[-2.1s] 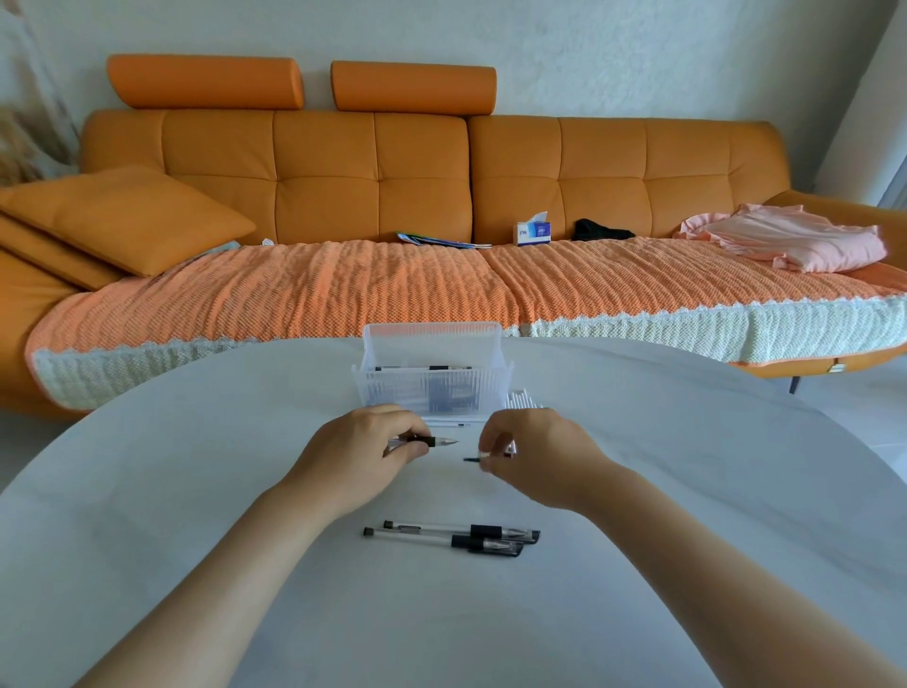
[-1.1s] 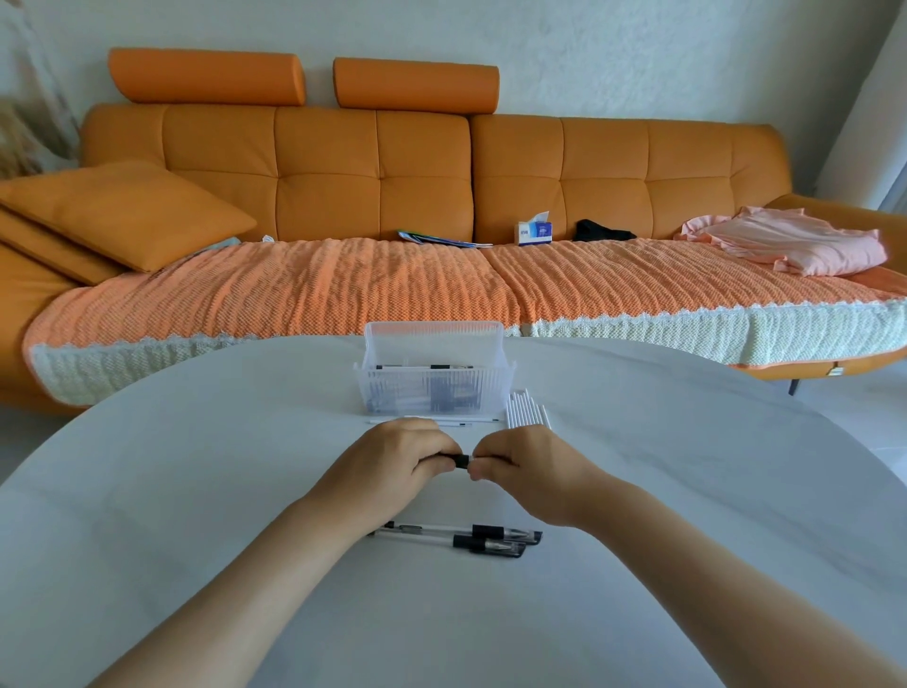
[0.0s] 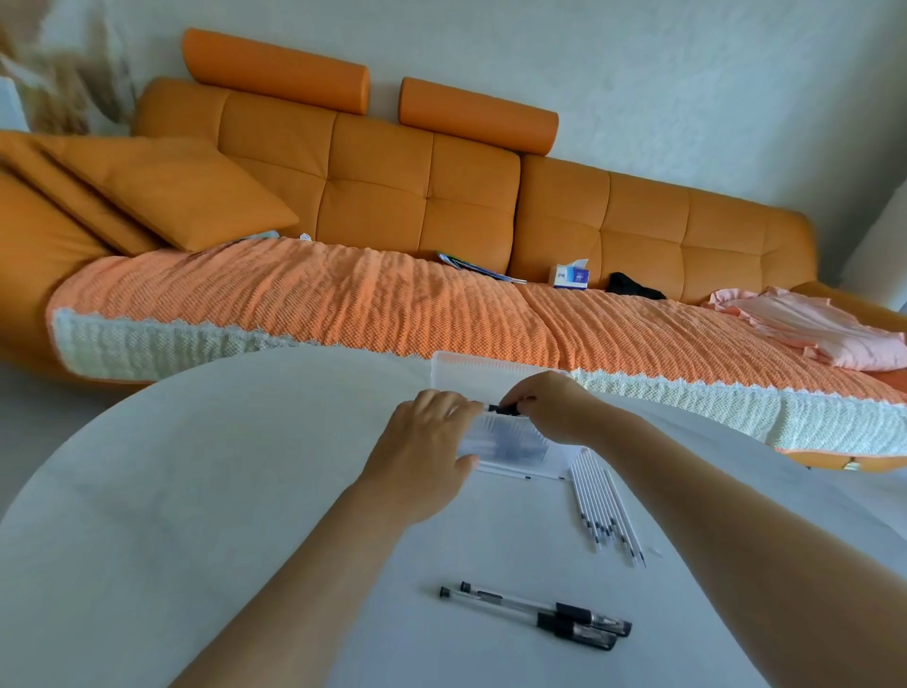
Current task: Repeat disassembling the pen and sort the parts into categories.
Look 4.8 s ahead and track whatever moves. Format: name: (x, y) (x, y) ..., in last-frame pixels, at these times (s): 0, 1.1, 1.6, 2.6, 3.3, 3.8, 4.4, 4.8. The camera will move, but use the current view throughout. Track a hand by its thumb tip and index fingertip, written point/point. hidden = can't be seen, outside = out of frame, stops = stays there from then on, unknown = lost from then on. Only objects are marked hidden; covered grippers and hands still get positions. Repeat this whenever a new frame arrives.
thin white pen refill: (625, 514) (625, 514) (636, 520) (664, 534) (680, 524) (686, 522) (697, 526) (682, 526)
left hand: (482, 446)/(487, 392) (610, 527)/(625, 518) (639, 534)/(649, 541) (647, 520)/(665, 532) (672, 508)/(676, 518) (679, 508)/(678, 515) (691, 515)/(695, 523) (680, 519)/(691, 514)
right hand: (530, 400)/(501, 412) (665, 534)/(649, 529) (683, 546)/(670, 552) (719, 567)/(710, 572) (733, 553)/(721, 559) (734, 547)/(727, 562) (722, 516)/(729, 537) (705, 535)/(727, 563)

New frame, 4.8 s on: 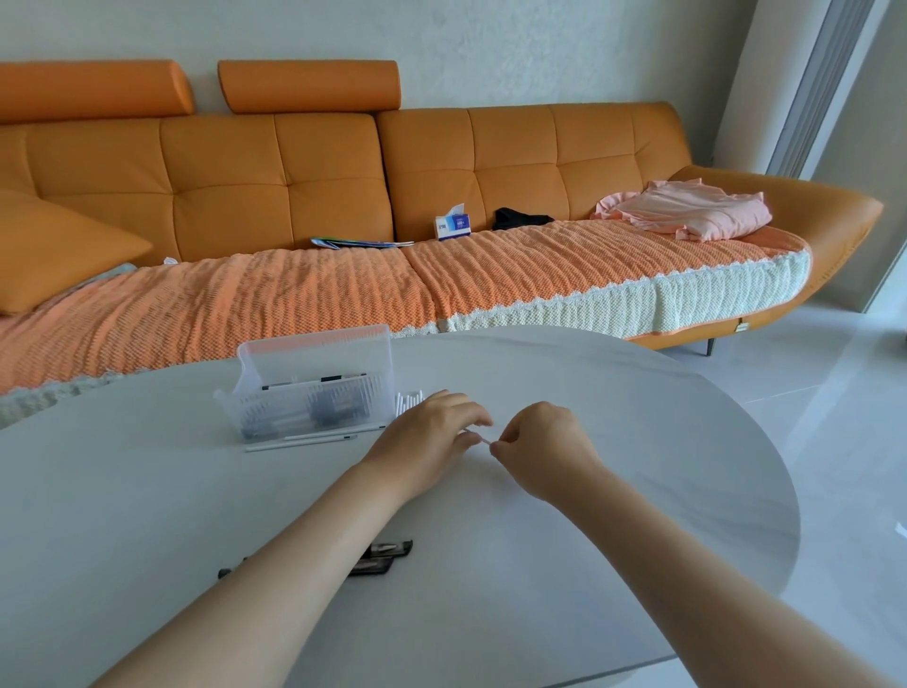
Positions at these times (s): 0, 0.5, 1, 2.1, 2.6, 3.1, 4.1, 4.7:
clear gel pen with black grip: (356, 549) (356, 549) (356, 549) (334, 480) (316, 473) (331, 474) (297, 482) (325, 476)
thin white pen refill: (479, 437) (430, 435) hidden hidden hidden hidden hidden hidden
small conical pen tip: hidden hidden hidden hidden hidden hidden (309, 486) (329, 479)
left hand: (477, 431)/(487, 423) (410, 466)/(410, 424) (342, 489)/(346, 468) (300, 494)/(293, 497) (288, 482)/(279, 488) (294, 487)/(284, 491) (270, 488)/(268, 487) (295, 482)/(295, 481)
right hand: (501, 438)/(513, 457) (444, 439)/(440, 446) (366, 486)/(362, 474) (318, 483)/(320, 503) (298, 477)/(316, 491) (307, 476)/(324, 490) (318, 481)/(314, 470) (321, 493)/(326, 468)

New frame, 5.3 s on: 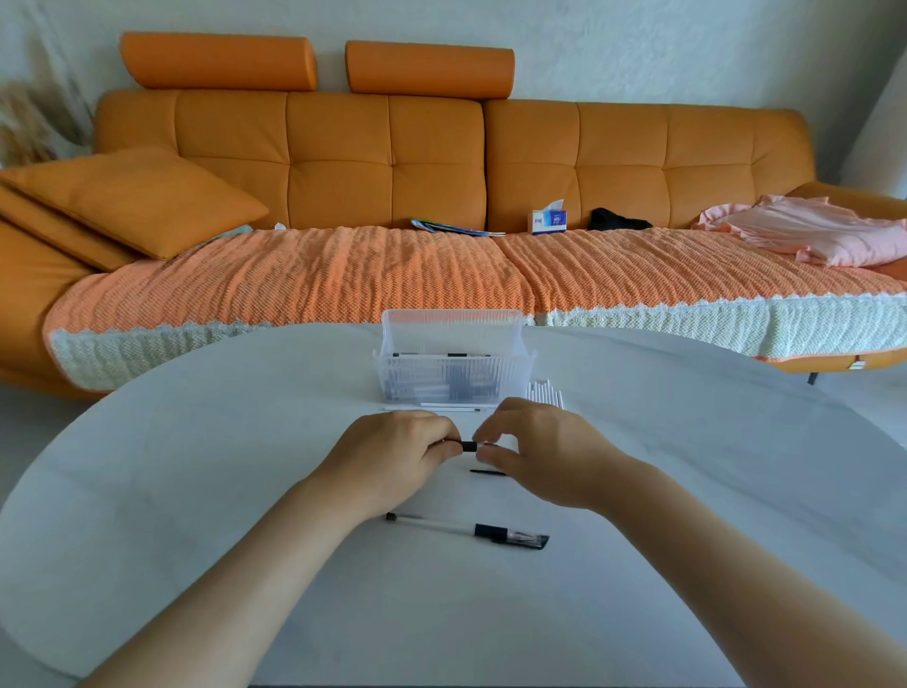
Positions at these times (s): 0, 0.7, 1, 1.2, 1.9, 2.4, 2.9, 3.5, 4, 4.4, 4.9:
clear gel pen with black grip: (456, 444) (456, 445) (447, 438) (412, 429) (415, 422) (498, 412) (534, 447) (532, 441) (431, 406) (417, 423) (416, 428)
thin white pen refill: hidden hidden (476, 438) (469, 433) (474, 434) (536, 427) (588, 419) (575, 433) hidden hidden hidden
left hand: (459, 437)/(456, 447) (465, 439)/(457, 441) (447, 429)/(438, 441) (436, 434)/(421, 425) (432, 422)/(431, 418) (505, 417)/(517, 396) (550, 449)/(550, 436) (547, 443)/(549, 427) (438, 405)/(445, 398) (425, 422)/(432, 413) (428, 429)/(432, 423)
right hand: (475, 449)/(473, 439) (482, 450)/(491, 445) (491, 438)/(491, 441) (506, 433)/(504, 439) (525, 426)/(526, 429) (555, 434)/(557, 443) (601, 436)/(605, 441) (584, 438)/(579, 430) (532, 410)/(516, 400) (477, 414)/(455, 394) (472, 415)/(465, 422)

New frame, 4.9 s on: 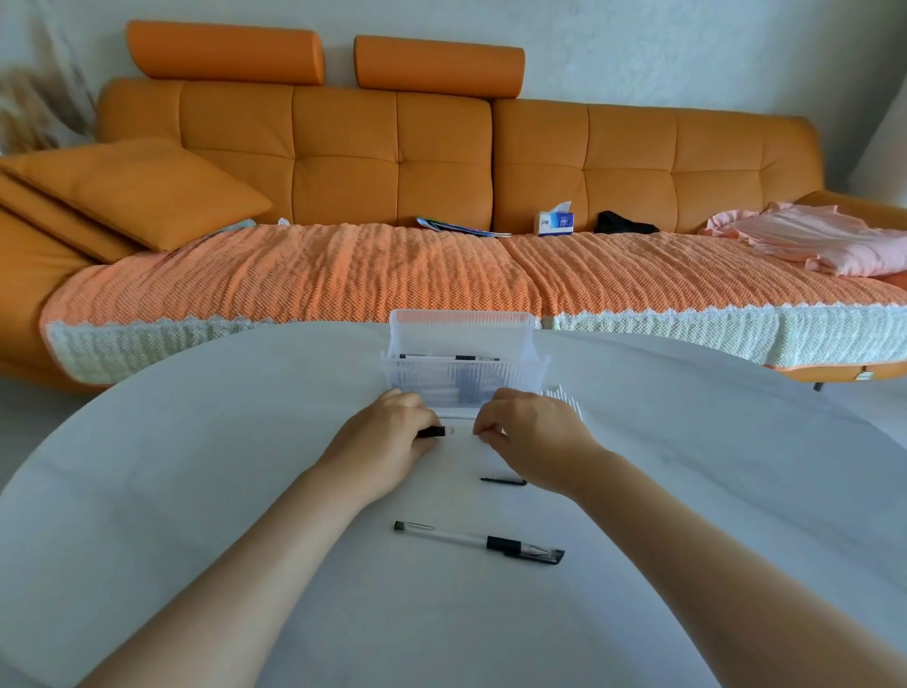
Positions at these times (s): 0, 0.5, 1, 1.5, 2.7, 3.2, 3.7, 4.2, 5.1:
clear gel pen with black grip: (424, 433) (425, 416) (426, 419) (424, 420) (449, 448) (486, 453) (547, 457) (478, 420) (551, 446)
thin white pen refill: (472, 420) (479, 424) (484, 417) (481, 420) (497, 450) hidden hidden hidden hidden
left hand: (437, 434)/(441, 428) (454, 410)/(452, 404) (444, 413)/(444, 428) (444, 416)/(455, 408) (487, 446)/(482, 430) (514, 454)/(515, 456) (578, 453)/(575, 458) (589, 439)/(584, 447) (580, 448)/(571, 451)
right hand: (483, 421)/(475, 428) (524, 418)/(499, 421) (535, 418)/(510, 419) (534, 419)/(510, 422) (508, 444)/(495, 427) (527, 457)/(532, 467) (595, 458)/(597, 475) (623, 453)/(632, 468) (611, 453)/(614, 452)

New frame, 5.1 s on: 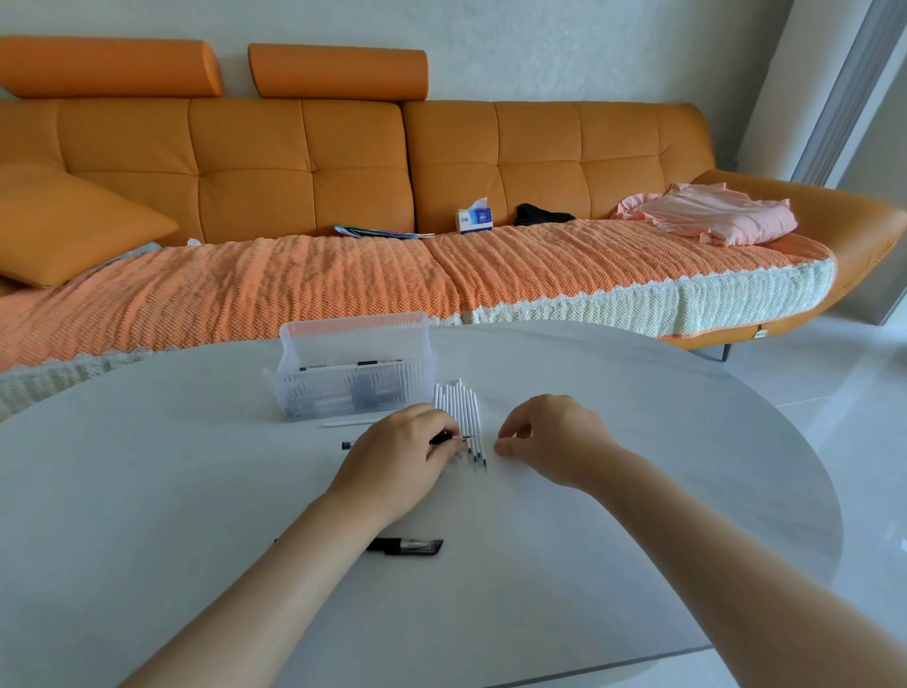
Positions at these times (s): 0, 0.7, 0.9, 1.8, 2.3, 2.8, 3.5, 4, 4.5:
clear gel pen with black grip: (434, 440) (417, 434) (419, 436) (426, 440) (421, 437) (383, 444) (314, 440) (331, 450) (356, 451)
pen cap with black clip: (402, 479) (402, 479) (402, 479) (402, 479) (402, 479) (402, 479) (386, 481) (405, 446) (409, 447)
small conical pen tip: hidden (460, 427) (455, 430) (460, 435) (462, 437) (419, 437) (358, 436) (369, 447) hidden
left hand: (461, 438)/(454, 442) (442, 430)/(436, 431) (447, 433)/(440, 431) (443, 443)/(452, 441) (442, 440)/(446, 438) (404, 448)/(408, 445) (336, 441)/(340, 440) (351, 450)/(355, 447) (363, 447)/(370, 448)
right hand: (497, 437)/(502, 437) (464, 432)/(462, 425) (457, 435)/(457, 429) (462, 431)/(466, 449) (455, 443)/(461, 439) (423, 438)/(424, 446) (381, 476)/(388, 466) (392, 449)/(395, 443) (387, 446)/(390, 452)

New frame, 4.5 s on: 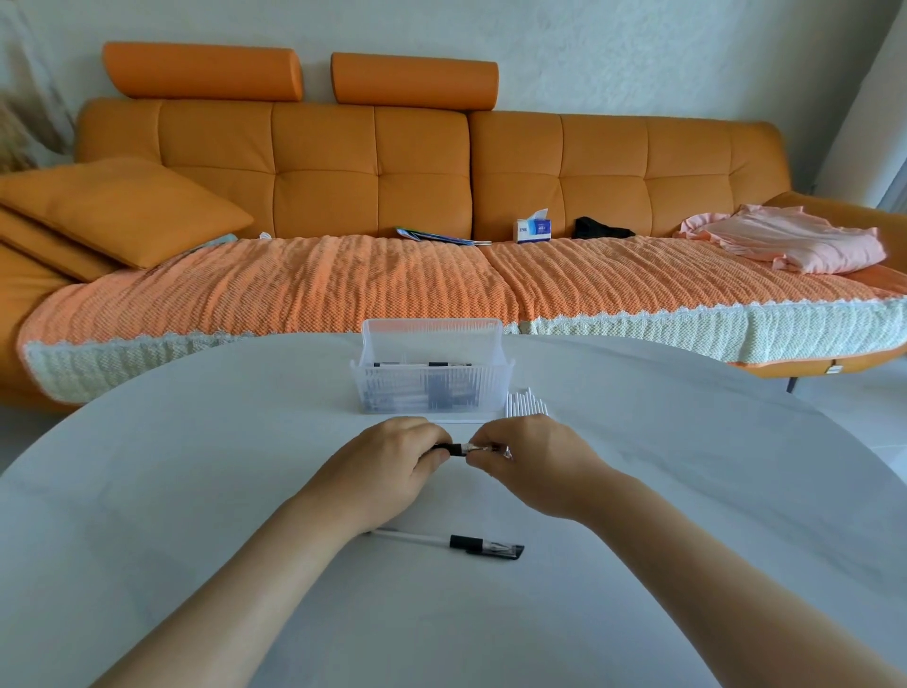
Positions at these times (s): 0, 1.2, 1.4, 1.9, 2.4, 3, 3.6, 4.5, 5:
clear gel pen with black grip: (439, 448) (439, 404) (437, 343) hidden hidden hidden hidden hidden hidden
clear gel pen with black grip: (435, 540) (435, 540) (435, 540) (435, 540) (435, 540) (446, 538) (453, 473) (408, 449) (404, 461)
pen cap with black clip: (503, 550) (503, 550) (503, 550) (503, 550) (503, 550) hidden hidden hidden (474, 494)
left hand: (448, 445)/(452, 447) (412, 412)/(412, 376) (374, 380)/(368, 334) (394, 401)/(393, 349) (416, 413)/(423, 376) (462, 504)/(453, 500) (469, 474)/(461, 466) (424, 448)/(416, 449) (416, 462)/(410, 461)
right hand: (471, 447)/(470, 453) (479, 407)/(452, 404) (481, 340)/(456, 340) (415, 351)/(413, 367) (448, 375)/(430, 373) (477, 541)/(477, 526) (480, 470)/(484, 485) (497, 457)/(481, 465) (472, 498)/(462, 438)

